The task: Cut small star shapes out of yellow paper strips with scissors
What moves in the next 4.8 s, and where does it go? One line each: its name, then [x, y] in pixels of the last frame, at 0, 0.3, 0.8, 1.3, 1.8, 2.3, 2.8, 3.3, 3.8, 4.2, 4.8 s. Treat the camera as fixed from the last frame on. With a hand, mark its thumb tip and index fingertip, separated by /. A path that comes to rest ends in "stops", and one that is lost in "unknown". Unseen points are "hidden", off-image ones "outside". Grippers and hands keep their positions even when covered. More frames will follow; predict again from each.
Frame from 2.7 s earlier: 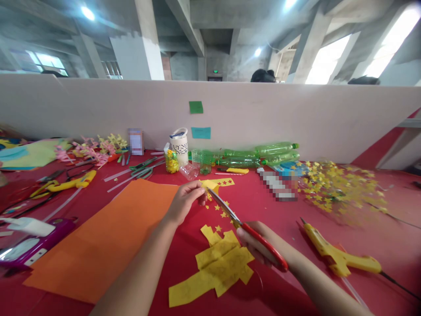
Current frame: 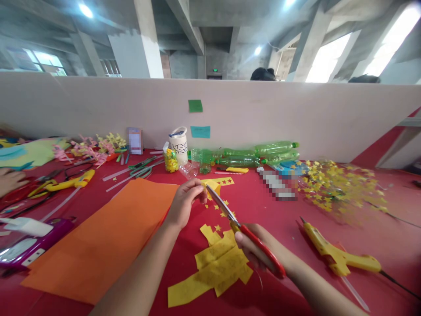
long yellow paper strip: [212, 189] [217, 193] [220, 194] [211, 186] [207, 200] [210, 213] [216, 215] [222, 210] [220, 213] [225, 210] [219, 215]

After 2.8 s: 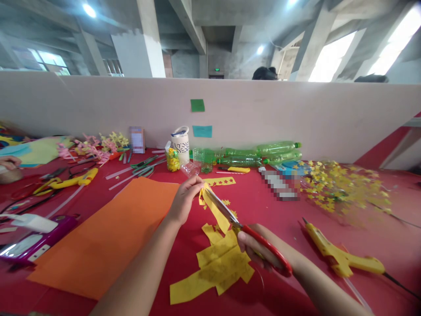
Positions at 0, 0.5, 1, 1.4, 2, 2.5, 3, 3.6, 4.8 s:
long yellow paper strip: [218, 214] [225, 209] [222, 212] [227, 210] [221, 214] [221, 215] [222, 217] stops

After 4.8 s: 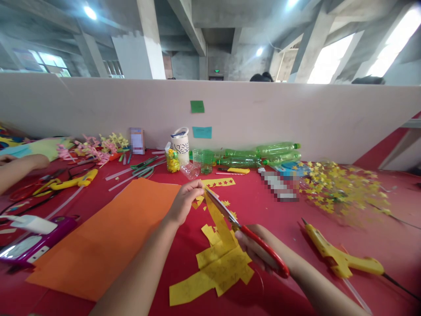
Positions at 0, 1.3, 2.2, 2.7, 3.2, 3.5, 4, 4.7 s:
red-handled scissors: [239, 226] [240, 225] [239, 226] [262, 204] [253, 211] [242, 218] [251, 207] [270, 198]
long yellow paper strip: [220, 221] [236, 208] [237, 207] [236, 211] [238, 219] [233, 221] [246, 217] [258, 214]
small jagged yellow paper scrap: hidden hidden hidden [218, 207] [225, 216] [222, 217] [230, 206] [232, 203]
left hand: [204, 190]/[203, 194] [209, 189]/[209, 194] [210, 189]/[211, 194] [221, 198]/[220, 200] [230, 206]/[227, 211] [230, 206]/[229, 211] [228, 201]/[230, 205] [234, 196]/[237, 198]
right hand: [234, 232]/[246, 251] [233, 229]/[242, 248] [229, 230]/[242, 248] [249, 210]/[256, 214] [246, 219]/[250, 223] [242, 228]/[248, 230] [250, 217]/[260, 221] [263, 204]/[265, 208]

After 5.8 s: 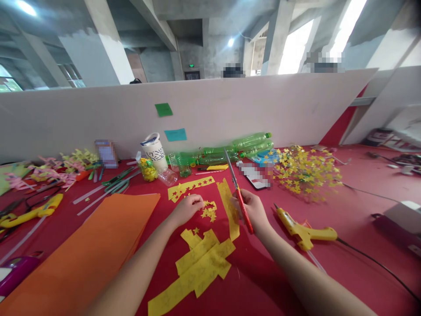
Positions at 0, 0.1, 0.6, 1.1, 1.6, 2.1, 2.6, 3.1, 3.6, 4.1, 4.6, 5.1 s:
red-handled scissors: [238, 191] [238, 191] [238, 191] [237, 191] [240, 185] [236, 177] [222, 198] [221, 201] [218, 217] [220, 218] [219, 221] [218, 221]
long yellow paper strip: [230, 210] [229, 210] [229, 210] [230, 210] [231, 209] [227, 205] [209, 220] [189, 221] [176, 221] [177, 218] [179, 220] [181, 214]
left hand: [204, 202]/[201, 208] [208, 201]/[207, 208] [208, 205]/[203, 211] [215, 202]/[218, 203] [188, 200]/[194, 197] [206, 205]/[211, 199] [210, 208]/[203, 217] [199, 203]/[202, 205] [185, 195]/[186, 201] [182, 194]/[183, 202] [188, 199]/[189, 209] [187, 198]/[189, 205]
right hand: [233, 201]/[237, 203] [233, 201]/[236, 204] [233, 201]/[235, 203] [232, 200]/[237, 204] [232, 198]/[239, 203] [227, 190]/[237, 196] [215, 208]/[221, 212] [213, 210]/[222, 216] [211, 227]/[229, 229] [215, 230]/[231, 231] [212, 233]/[226, 238] [210, 227]/[222, 242]

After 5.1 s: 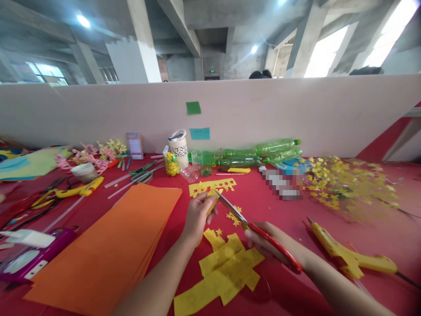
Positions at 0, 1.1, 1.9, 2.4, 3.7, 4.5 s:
long yellow paper strip: [209, 212] [208, 210] [206, 214] [208, 222] [229, 223] [230, 225]
left hand: [215, 195]/[216, 203] [215, 196]/[217, 203] [215, 196]/[215, 204] [213, 194]/[214, 204] [217, 198]/[212, 212] [216, 197]/[214, 210]

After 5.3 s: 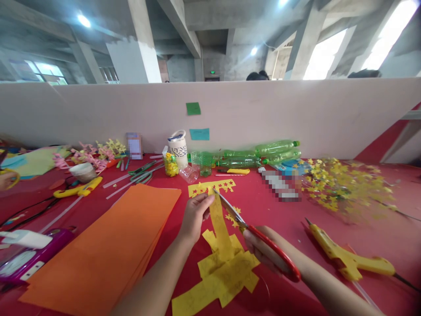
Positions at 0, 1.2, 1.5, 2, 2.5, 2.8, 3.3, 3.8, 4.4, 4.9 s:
long yellow paper strip: [220, 227] [187, 201] [185, 196] [186, 195] [189, 190] [190, 189] [188, 191] [185, 193] [188, 187] [183, 193]
left hand: [214, 197]/[207, 209] [210, 195]/[216, 208] [210, 193]/[214, 205] [209, 193]/[213, 204] [207, 194]/[210, 203] [207, 194]/[210, 204] [206, 194]/[210, 204] [207, 194]/[210, 207] [204, 192]/[207, 205] [206, 196]/[205, 205]
right hand: [243, 230]/[253, 252] [235, 237]/[249, 251] [234, 238]/[249, 252] [236, 234]/[251, 254] [237, 234]/[252, 254] [238, 233]/[251, 253] [238, 234]/[251, 252] [238, 236]/[251, 252] [238, 240]/[253, 249] [239, 242]/[253, 250]

